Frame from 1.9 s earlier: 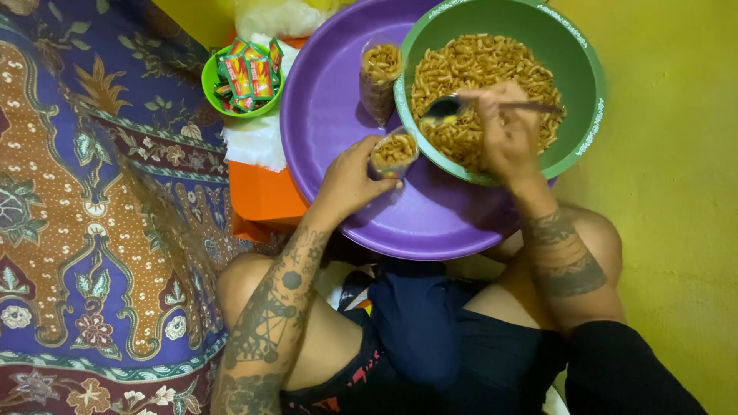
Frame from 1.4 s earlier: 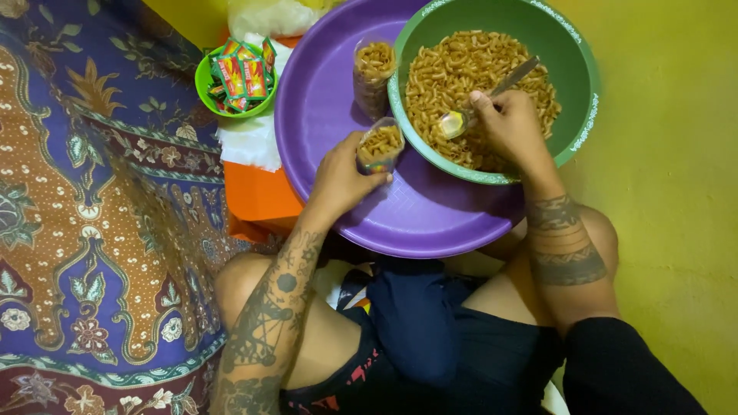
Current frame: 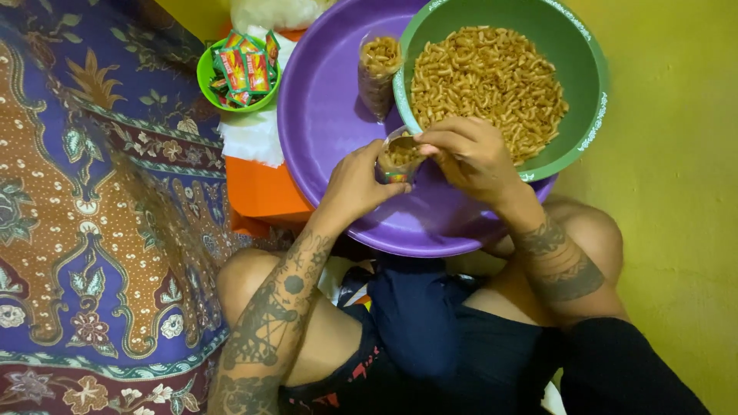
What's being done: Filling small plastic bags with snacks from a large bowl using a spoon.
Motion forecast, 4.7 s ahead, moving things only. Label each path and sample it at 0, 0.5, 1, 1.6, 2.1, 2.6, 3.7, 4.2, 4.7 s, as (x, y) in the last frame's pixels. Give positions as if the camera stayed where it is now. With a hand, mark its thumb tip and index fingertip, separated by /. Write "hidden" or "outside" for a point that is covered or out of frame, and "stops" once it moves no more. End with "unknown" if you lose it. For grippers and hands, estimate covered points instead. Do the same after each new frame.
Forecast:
metal spoon: (444, 150) (446, 155) (442, 157) (453, 150) (450, 148) (442, 155) (460, 146) (449, 155) (444, 155)
left hand: (408, 191)/(390, 161) (403, 190)/(399, 140) stops
right hand: (424, 143)/(418, 140) (426, 152)/(422, 146) (415, 158)/(412, 152) (430, 152)/(424, 144) (426, 151)/(422, 145) (418, 163)/(413, 156) (427, 147)/(420, 148) (415, 154)/(411, 158) (413, 155)/(406, 157)

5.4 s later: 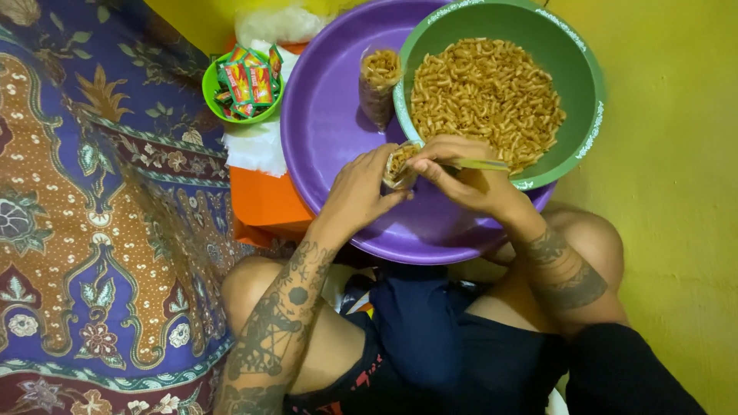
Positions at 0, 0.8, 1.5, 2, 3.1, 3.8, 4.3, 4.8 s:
metal spoon: (450, 163) (449, 165) (453, 161) (452, 158) (436, 167) (444, 163) (468, 126) (503, 106)
snack-filled plastic bag: (401, 167) (399, 168) (398, 166) (399, 169) (396, 176) (398, 173) (398, 166) (335, 123)
left hand: (403, 198)/(396, 149) (403, 198)/(395, 148) (404, 198)/(388, 145) (397, 202)/(397, 148) (400, 201)/(402, 150) (413, 206)/(401, 153) (402, 195)/(396, 152) (357, 143)/(331, 109)
right hand: (415, 162)/(411, 166) (411, 163)/(406, 166) (422, 158)/(410, 158) (419, 157)/(411, 161) (413, 172)/(407, 165) (412, 164)/(405, 157) (451, 118)/(441, 110) (485, 106)/(482, 98)

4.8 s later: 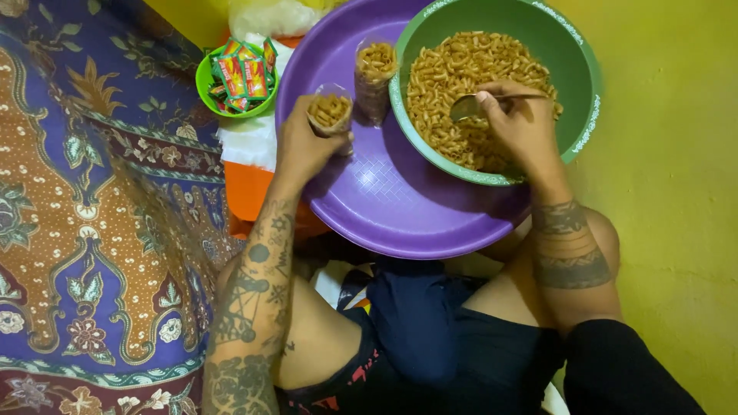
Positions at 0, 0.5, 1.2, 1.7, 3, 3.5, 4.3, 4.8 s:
metal spoon: (498, 99) (498, 96) (470, 114) (431, 167) (493, 101) (489, 105) stops
snack-filled plastic bag: (331, 116) (352, 131) (397, 158) (386, 153) (370, 105) stops
left hand: (353, 137)/(327, 103) (359, 159)/(354, 118) (398, 183)/(400, 142) (392, 186)/(397, 137) (372, 133)/(355, 79) (375, 142)/(347, 84) (264, 142)/(263, 117) (297, 121)/(302, 106)
right hand: (480, 99)/(477, 92) (470, 111)/(467, 115) (437, 113)/(433, 106) (402, 159)/(393, 158) (478, 100)/(480, 92) (471, 110)/(474, 103) (467, 110)/(476, 103) (482, 83)/(476, 73)

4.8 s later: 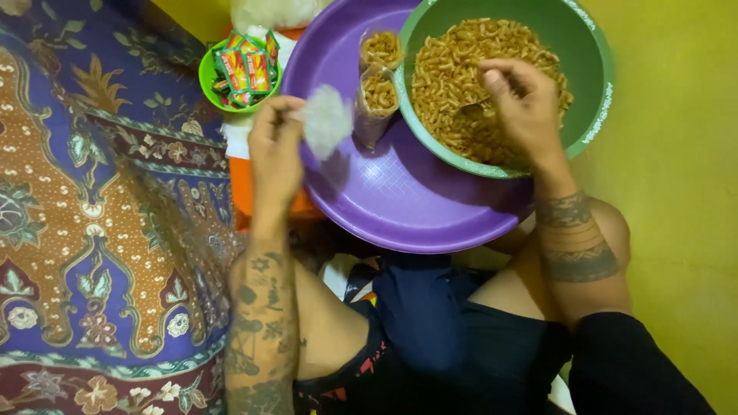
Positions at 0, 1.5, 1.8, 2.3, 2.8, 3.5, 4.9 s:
metal spoon: (490, 101) (444, 150) stops
clear plastic bag: (326, 121) (466, 102) (468, 102) (452, 109) (440, 114) (411, 165) (373, 140)
clear plastic bag: (324, 119) (351, 128) (292, 53) (251, 121) hidden hidden hidden
left hand: (297, 122)/(302, 106) (353, 124)/(342, 138) (290, 88)/(289, 81) (266, 124)/(280, 138) (292, 110)/(279, 132) (404, 161)/(395, 155) (395, 164)/(381, 138)
right hand: (484, 78)/(479, 68) (490, 79)/(490, 78) (497, 80)/(496, 78) (475, 85)/(475, 89) (465, 94)/(465, 93) (431, 136)/(436, 142) (444, 134)/(429, 121)

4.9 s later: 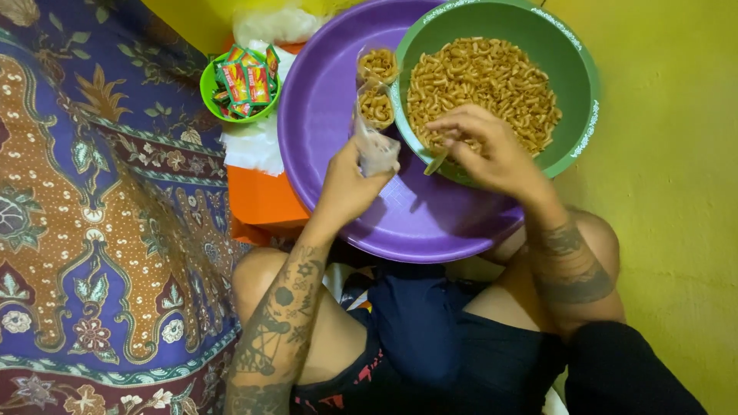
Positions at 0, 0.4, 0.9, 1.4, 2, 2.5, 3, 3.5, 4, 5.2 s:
metal spoon: (443, 156) (445, 149) (511, 94) (500, 98) (422, 157) (420, 157) hidden hidden hidden (467, 110)
clear plastic bag: (376, 148) (360, 138) (359, 141) (386, 155) (398, 174) (394, 170) (390, 179) (384, 177) (386, 179) (394, 145)
left hand: (397, 172)/(384, 146) (388, 154)/(371, 134) (385, 156)/(363, 139) (399, 177)/(382, 151) (409, 186)/(404, 162) (405, 187)/(392, 150) (385, 167)/(396, 158) (371, 170)/(382, 154) (378, 175)/(393, 164) (401, 188)/(393, 174)
right hand: (446, 143)/(431, 130) (448, 154)/(445, 147) (517, 82)/(514, 85) (513, 80)/(503, 82) (414, 156)/(413, 161) (413, 165)/(413, 171) (398, 190)/(399, 189) (412, 174)/(414, 174) (403, 184)/(400, 182) (451, 134)/(453, 113)

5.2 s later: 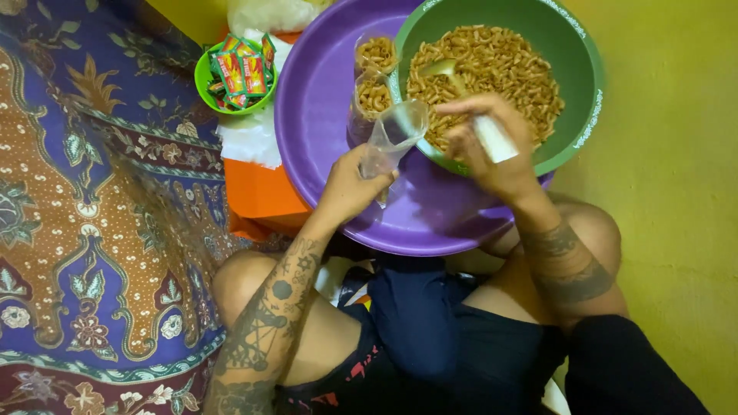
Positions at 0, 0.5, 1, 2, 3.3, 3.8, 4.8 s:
metal spoon: (467, 101) (471, 107) (496, 76) (485, 100) (451, 142) (432, 145) (516, 74)
clear plastic bag: (392, 138) (407, 161) (398, 137) (396, 146) (406, 164) (411, 160) (395, 140)
left hand: (399, 182)/(391, 168) (402, 195)/(395, 172) (396, 188)/(395, 172) (377, 183)/(371, 165) (395, 185)/(393, 163) (412, 193)/(401, 139) (387, 179)/(391, 157)
right hand: (450, 127)/(452, 105) (429, 141)/(448, 108) (508, 64)/(490, 63) (495, 86)/(477, 100) (430, 148)/(420, 143) (427, 141)/(445, 171) (530, 63)/(512, 66)

